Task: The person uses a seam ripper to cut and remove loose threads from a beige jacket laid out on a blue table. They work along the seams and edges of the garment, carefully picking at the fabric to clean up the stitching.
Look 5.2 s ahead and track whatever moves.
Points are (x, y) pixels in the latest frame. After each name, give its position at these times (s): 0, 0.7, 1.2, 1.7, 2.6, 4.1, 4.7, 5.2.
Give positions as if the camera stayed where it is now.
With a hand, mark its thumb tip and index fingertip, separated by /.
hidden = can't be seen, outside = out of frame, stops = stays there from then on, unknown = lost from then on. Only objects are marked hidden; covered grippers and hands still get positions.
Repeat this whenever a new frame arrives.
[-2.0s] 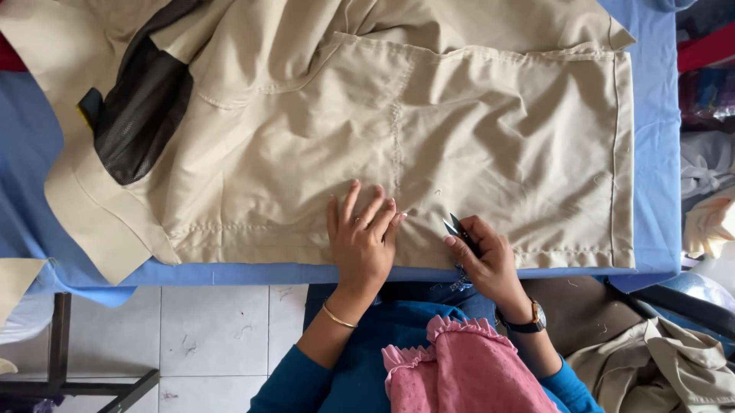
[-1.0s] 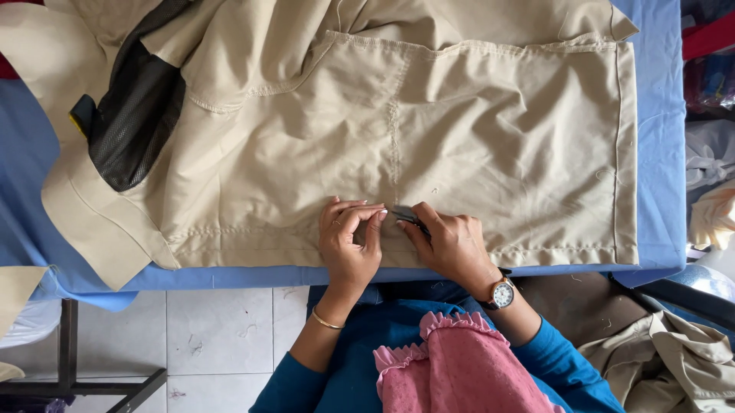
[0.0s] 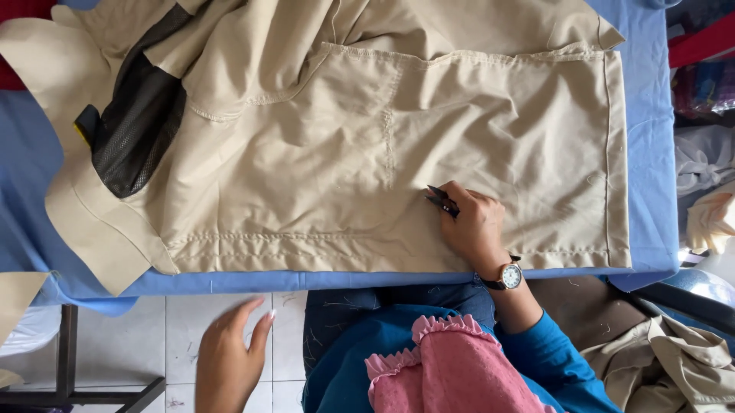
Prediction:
black thread snips: (442, 201) (457, 287) (482, 239) (413, 111) (405, 125) (428, 112) (441, 112) (401, 134)
left hand: (270, 318)/(261, 299) (415, 317)/(465, 275) (403, 177)/(396, 159) (384, 118)/(385, 117) (386, 117)/(383, 119) (395, 123)/(387, 117) (383, 121)/(379, 122) (380, 120)/(371, 125)
right hand: (439, 199)/(443, 201) (430, 295)/(435, 307) (461, 242)/(440, 232) (408, 123)/(420, 111) (403, 135)/(415, 122) (420, 123)/(436, 109) (433, 123)/(450, 108) (400, 144)/(412, 127)

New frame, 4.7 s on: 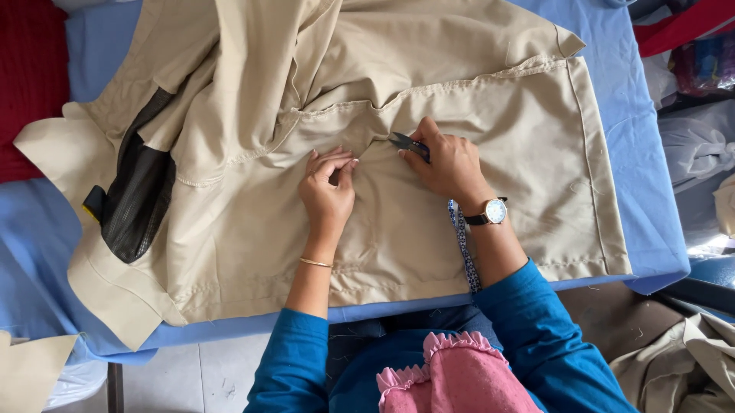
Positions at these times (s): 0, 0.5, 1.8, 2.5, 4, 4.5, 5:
black thread snips: (410, 145) (373, 171) (390, 160) (377, 170) (382, 174) (385, 176) (393, 189)
left hand: (356, 160)/(352, 162) (351, 161)/(344, 166) (363, 173)/(358, 173) (354, 173)/(350, 173) (355, 173)/(352, 175) (354, 175)/(351, 178) (361, 184)/(354, 180)
right hand: (404, 156)/(417, 140) (373, 181)/(382, 163) (387, 171)/(396, 154) (376, 183)/(385, 165) (381, 185)/(389, 168) (383, 184)/(390, 172) (391, 201)/(396, 182)

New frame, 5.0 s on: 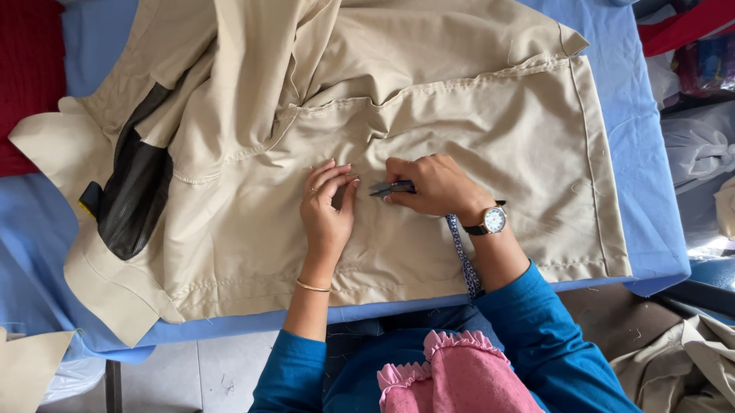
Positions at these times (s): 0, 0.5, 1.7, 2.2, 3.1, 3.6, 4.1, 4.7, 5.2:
black thread snips: (393, 188) (406, 171) (404, 170) (404, 170) (386, 186) (391, 191) (416, 139) (363, 104) (351, 104)
beige jacket: (305, 154) (307, 156) (304, 156) (304, 157) (308, 157) (310, 155) (310, 155) (309, 146) (307, 138)
left hand: (360, 182)/(354, 178) (369, 180)/(365, 180) (365, 184)/(360, 188) (381, 192)/(363, 174) (359, 181)/(353, 189) (339, 186)/(344, 194) (274, 364)/(264, 384) (311, 128)/(303, 109) (311, 117)/(302, 97)
right hand: (390, 200)/(395, 180) (401, 183)/(408, 164) (398, 180)/(407, 162) (400, 179)/(408, 161) (384, 196)/(392, 179) (389, 202)/(394, 185) (410, 149)/(402, 132) (334, 110)/(337, 95) (338, 108)/(342, 106)

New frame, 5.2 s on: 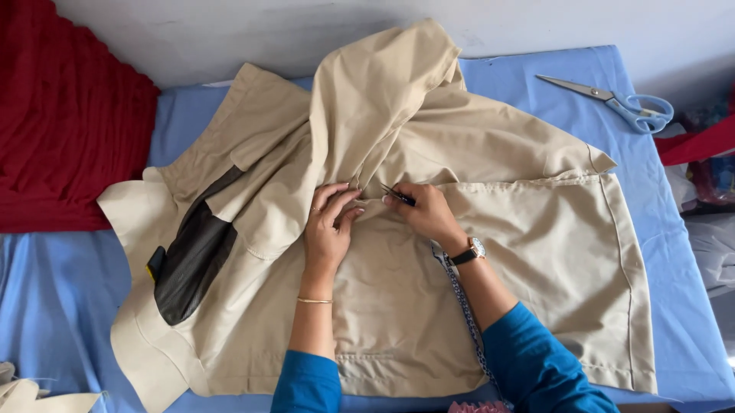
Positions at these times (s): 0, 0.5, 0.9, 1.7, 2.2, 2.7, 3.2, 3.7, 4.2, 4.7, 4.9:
black thread snips: (399, 196) (382, 210) (394, 197) (391, 204) (378, 214) (377, 212) (379, 209) (369, 212) (363, 209) (383, 211) (378, 215)
beige jacket: (356, 224) (343, 227) stops
left hand: (364, 207)/(359, 190) (362, 205)/(353, 193) (363, 206)/(365, 202) (351, 201)/(352, 210) (348, 199)/(348, 207) (346, 200)/(348, 206) (356, 204)/(349, 197) (345, 202)/(344, 206) (346, 204)/(345, 210) (332, 202)/(334, 208) (327, 202)/(332, 209)
right hand: (387, 200)/(389, 196) (373, 212)/(369, 197) (377, 200)/(376, 206) (376, 204)/(378, 210) (372, 224)/(383, 216) (372, 219)/(380, 216) (371, 216)/(380, 212) (368, 222)/(377, 214) (365, 219)/(376, 217) (374, 219)/(382, 210) (370, 224)/(377, 215)

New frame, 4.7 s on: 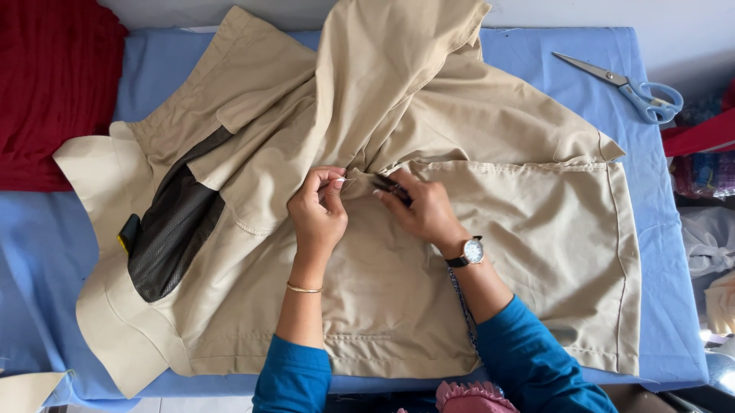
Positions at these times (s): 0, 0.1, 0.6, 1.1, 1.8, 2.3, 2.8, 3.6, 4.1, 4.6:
black thread snips: (390, 187) (384, 191) (414, 171) (408, 178) (409, 177) (418, 178) (388, 191) hidden hidden hidden
beige jacket: (342, 198) (344, 199) (348, 201) (357, 202) (367, 203) (357, 207) (352, 206) (362, 226) stops
left hand: (337, 174)/(339, 181) (332, 174)/(337, 181) (352, 328)/(345, 351) outside (391, 189)/(392, 188) (367, 181)/(367, 187) (371, 183)/(368, 187) (304, 265)/(312, 275) outside (208, 404)/(195, 397)
right hand: (380, 195)/(390, 185) (375, 200)/(382, 191) (400, 172)/(393, 167) (387, 180)/(384, 174) (393, 181)/(391, 182) (403, 180)/(404, 181) (382, 195)/(392, 195) (691, 357)/(727, 350) (684, 381)/(691, 377) (651, 335)/(654, 361)

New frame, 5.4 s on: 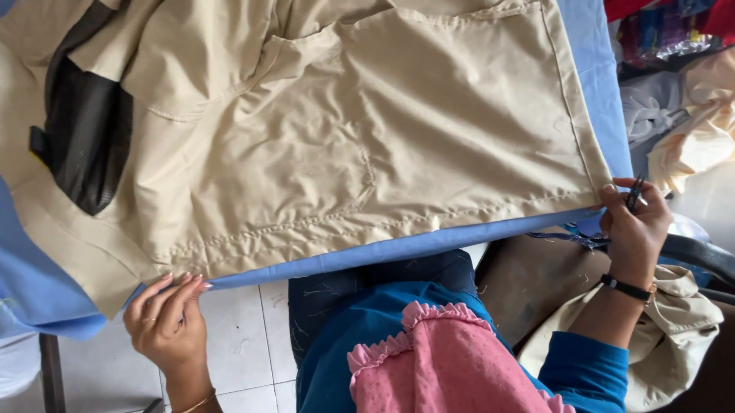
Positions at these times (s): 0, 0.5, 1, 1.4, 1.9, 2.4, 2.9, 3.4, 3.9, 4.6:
black thread snips: (634, 195) (644, 216) (523, 220) (543, 220) (526, 228) (585, 129) (642, 211) (585, 121) (607, 156) (641, 209)
right hand: (607, 187)/(616, 187) (615, 196)/(621, 192) (524, 216)/(516, 209) (513, 212)/(529, 191) (507, 219)/(510, 227) (556, 127)/(575, 110) (607, 205)/(614, 216) (566, 114)/(579, 118) (586, 260)/(580, 271) (621, 193)/(617, 211)

